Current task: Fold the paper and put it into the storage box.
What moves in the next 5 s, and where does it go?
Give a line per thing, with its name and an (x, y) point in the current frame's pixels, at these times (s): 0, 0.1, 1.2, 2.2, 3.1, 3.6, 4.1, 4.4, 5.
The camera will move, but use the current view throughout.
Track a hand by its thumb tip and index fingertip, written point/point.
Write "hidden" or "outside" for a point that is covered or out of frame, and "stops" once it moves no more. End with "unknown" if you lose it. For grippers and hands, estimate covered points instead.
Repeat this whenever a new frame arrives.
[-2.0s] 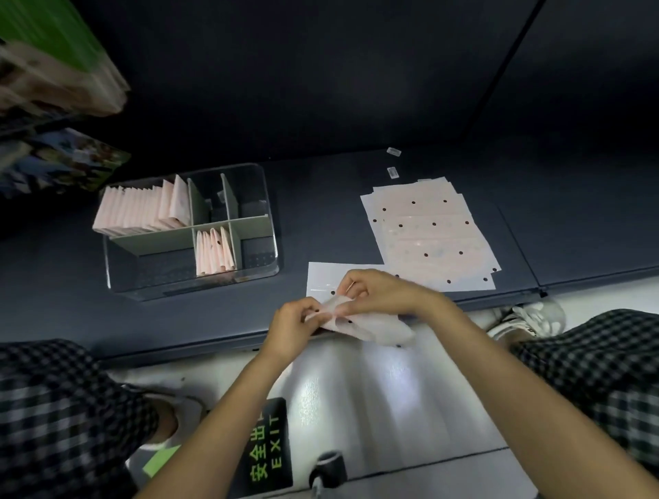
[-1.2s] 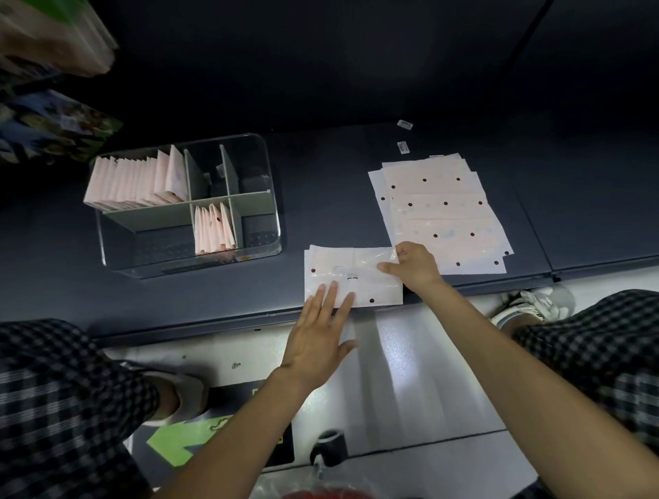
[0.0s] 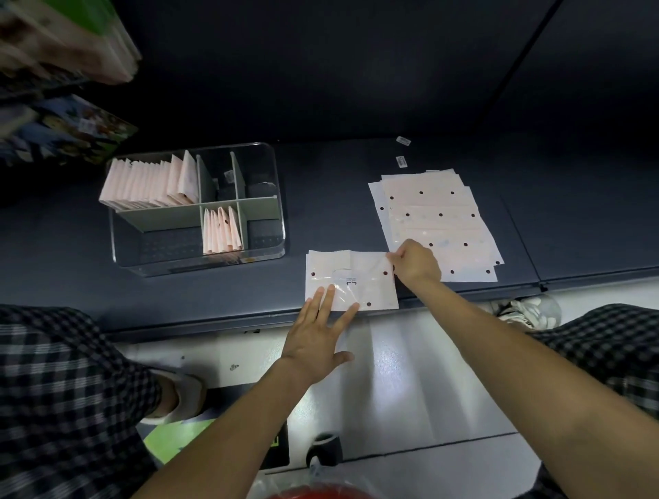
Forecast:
pink dotted paper sheet: (351, 280) (351, 280) (351, 265) (348, 264) (332, 283) (331, 272) (328, 268) (328, 269) (328, 273)
left hand: (355, 348)/(357, 297) (353, 345)/(357, 297) (312, 269)/(307, 263) (354, 300)/(355, 261) (321, 298)/(336, 282) (317, 288)/(313, 286) (346, 307)/(336, 266) (351, 325)/(338, 275) (350, 330)/(347, 280)
right hand: (392, 255)/(398, 261) (402, 250)/(406, 255) (381, 259)/(389, 265) (369, 279)/(366, 252) (334, 331)/(336, 307) (339, 277)/(345, 285) (340, 272)/(351, 285) (341, 263)/(345, 273) (318, 256)/(313, 250)

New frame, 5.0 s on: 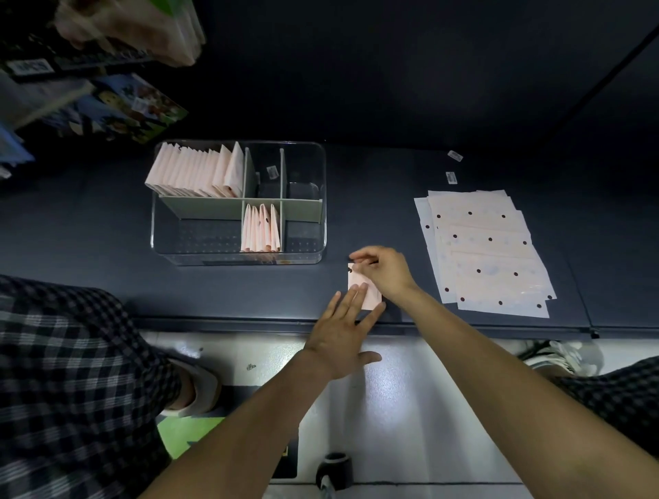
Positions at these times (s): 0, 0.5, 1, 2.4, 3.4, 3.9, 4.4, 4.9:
pink dotted paper sheet: (364, 287) (356, 303) (345, 292) (273, 221) (276, 229) stops
pink dotted paper sheet: (490, 257) (490, 257) (490, 257) (490, 257) (489, 258) (467, 267) (412, 299) (394, 294)
left hand: (380, 350)/(383, 298) (347, 299)/(337, 283) (329, 286)/(335, 280) (264, 230)/(264, 235) (357, 286)/(363, 273) (371, 316)/(379, 290) (370, 310)/(369, 307) (363, 290)/(347, 264)
right hand: (355, 268)/(350, 260) (364, 275)/(375, 284) (344, 287)/(343, 282) (270, 216)/(284, 238) (466, 299)/(489, 286) (441, 278)/(441, 286) (403, 281)/(401, 311) (424, 276)/(428, 281)

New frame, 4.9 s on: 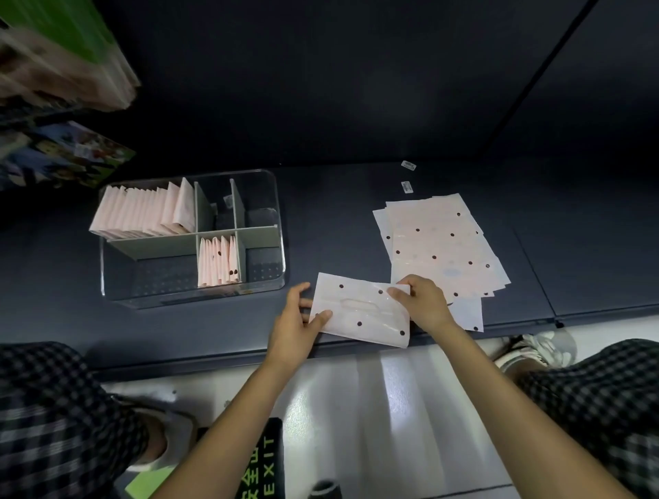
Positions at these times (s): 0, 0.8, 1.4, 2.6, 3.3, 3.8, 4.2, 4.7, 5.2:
pink dotted paper sheet: (361, 310) (358, 310) (360, 312) (362, 292) (361, 292) (359, 288) (358, 307) (360, 296) (360, 295)
left hand: (328, 311)/(311, 286) (352, 377)/(356, 328) (351, 362)/(355, 319) (367, 328)/(361, 281) (365, 328)/(371, 290) (370, 323)/(364, 295) (341, 321)/(347, 317) (344, 308)/(339, 310) (371, 341)/(360, 297)
right hand: (389, 287)/(394, 292) (368, 313)/(372, 293) (402, 361)/(400, 351) (401, 279)/(403, 285) (396, 297)/(398, 274) (411, 317)/(400, 303) (351, 341)/(350, 321) (368, 311)/(372, 308) (367, 311)/(376, 308)

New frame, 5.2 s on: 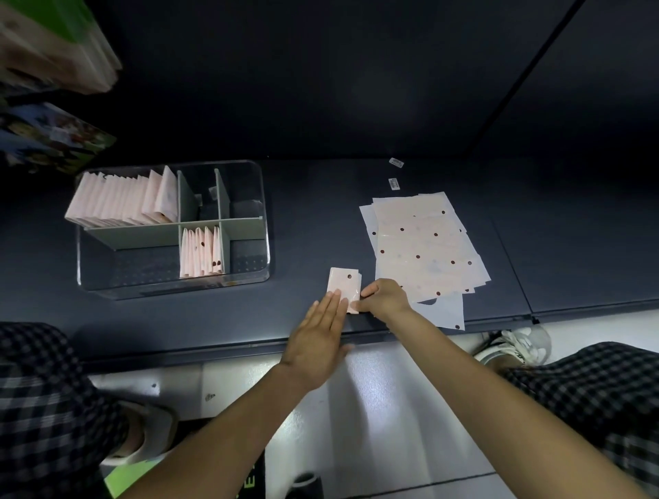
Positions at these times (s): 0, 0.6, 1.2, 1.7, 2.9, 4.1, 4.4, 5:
pink dotted paper sheet: (344, 289) (342, 293) (327, 312) (305, 310) (236, 261) (240, 249) stops
pink dotted paper sheet: (420, 269) (420, 269) (420, 269) (420, 269) (420, 269) (356, 288) (331, 303) (335, 292)
left hand: (354, 335)/(344, 291) (359, 359)/(356, 301) (319, 313)/(303, 297) (277, 296)/(290, 279) (222, 280)/(216, 240) (312, 332)/(331, 281) (308, 321)/(305, 327) (296, 289)/(289, 263)
right hand: (351, 305)/(360, 303) (341, 278)/(332, 262) (338, 286)/(346, 291) (306, 310)/(305, 290) (229, 253)/(236, 263) (342, 312)/(344, 314) (339, 298)/(336, 312) (366, 271)/(372, 283)

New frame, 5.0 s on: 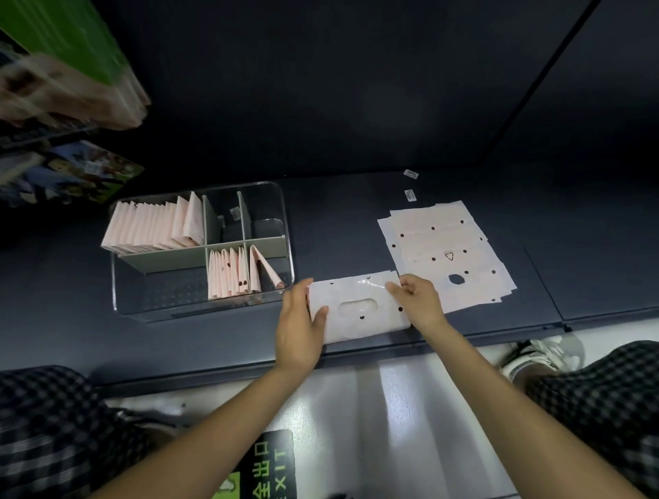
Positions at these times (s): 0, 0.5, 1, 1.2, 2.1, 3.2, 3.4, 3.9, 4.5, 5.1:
left hand: (322, 306)/(312, 280) (347, 364)/(346, 320) (344, 371)/(347, 326) (324, 374)/(328, 327) (320, 308)/(318, 306) (354, 349)/(352, 306) (354, 350)/(353, 307) (357, 342)/(346, 314) (343, 331)/(345, 324) (356, 371)/(358, 331)
right hand: (388, 284)/(395, 296) (383, 279)/(392, 290) (368, 368)/(365, 332) (399, 354)/(397, 332) (389, 294)/(390, 296) (353, 320)/(349, 291) (386, 316)/(388, 281) (402, 332)/(400, 338) (373, 340)/(369, 331) (361, 328)/(376, 316)

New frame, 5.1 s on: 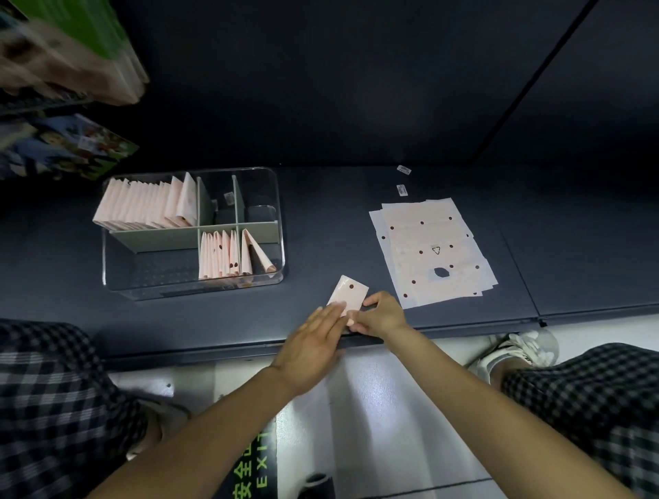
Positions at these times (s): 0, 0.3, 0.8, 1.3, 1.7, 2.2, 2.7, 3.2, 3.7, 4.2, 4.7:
pink dotted paper sheet: (256, 252) (256, 252) (256, 252) (256, 252) (256, 252) (247, 243) (243, 243) (239, 240) (246, 248) stops
pink dotted paper sheet: (347, 296) (348, 300) (344, 302) (327, 325) (310, 306) (295, 242) (260, 245) (255, 251) (266, 250) stops
pink dotted paper sheet: (433, 253) (433, 253) (433, 253) (433, 253) (433, 253) (433, 253) (433, 253) (433, 253) (432, 251) (432, 253) (378, 280)
left hand: (341, 356)/(344, 318) (345, 361)/(350, 312) (352, 339)/(350, 309) (319, 323)/(313, 316) (306, 297)/(303, 292) (266, 260)/(263, 260) (243, 259)/(247, 257) (245, 264)/(252, 251) (272, 280)/(274, 271) (321, 325)/(324, 311) (356, 316)/(356, 298)
right hand: (348, 314)/(363, 304) (355, 298)/(365, 289) (354, 289)/(354, 277) (338, 311)/(350, 310) (325, 297)/(324, 296) (312, 246)/(308, 254) (276, 242)/(275, 252) (264, 255)/(254, 267) (401, 291)/(415, 274) (427, 285)/(424, 286) (355, 302)/(356, 300)

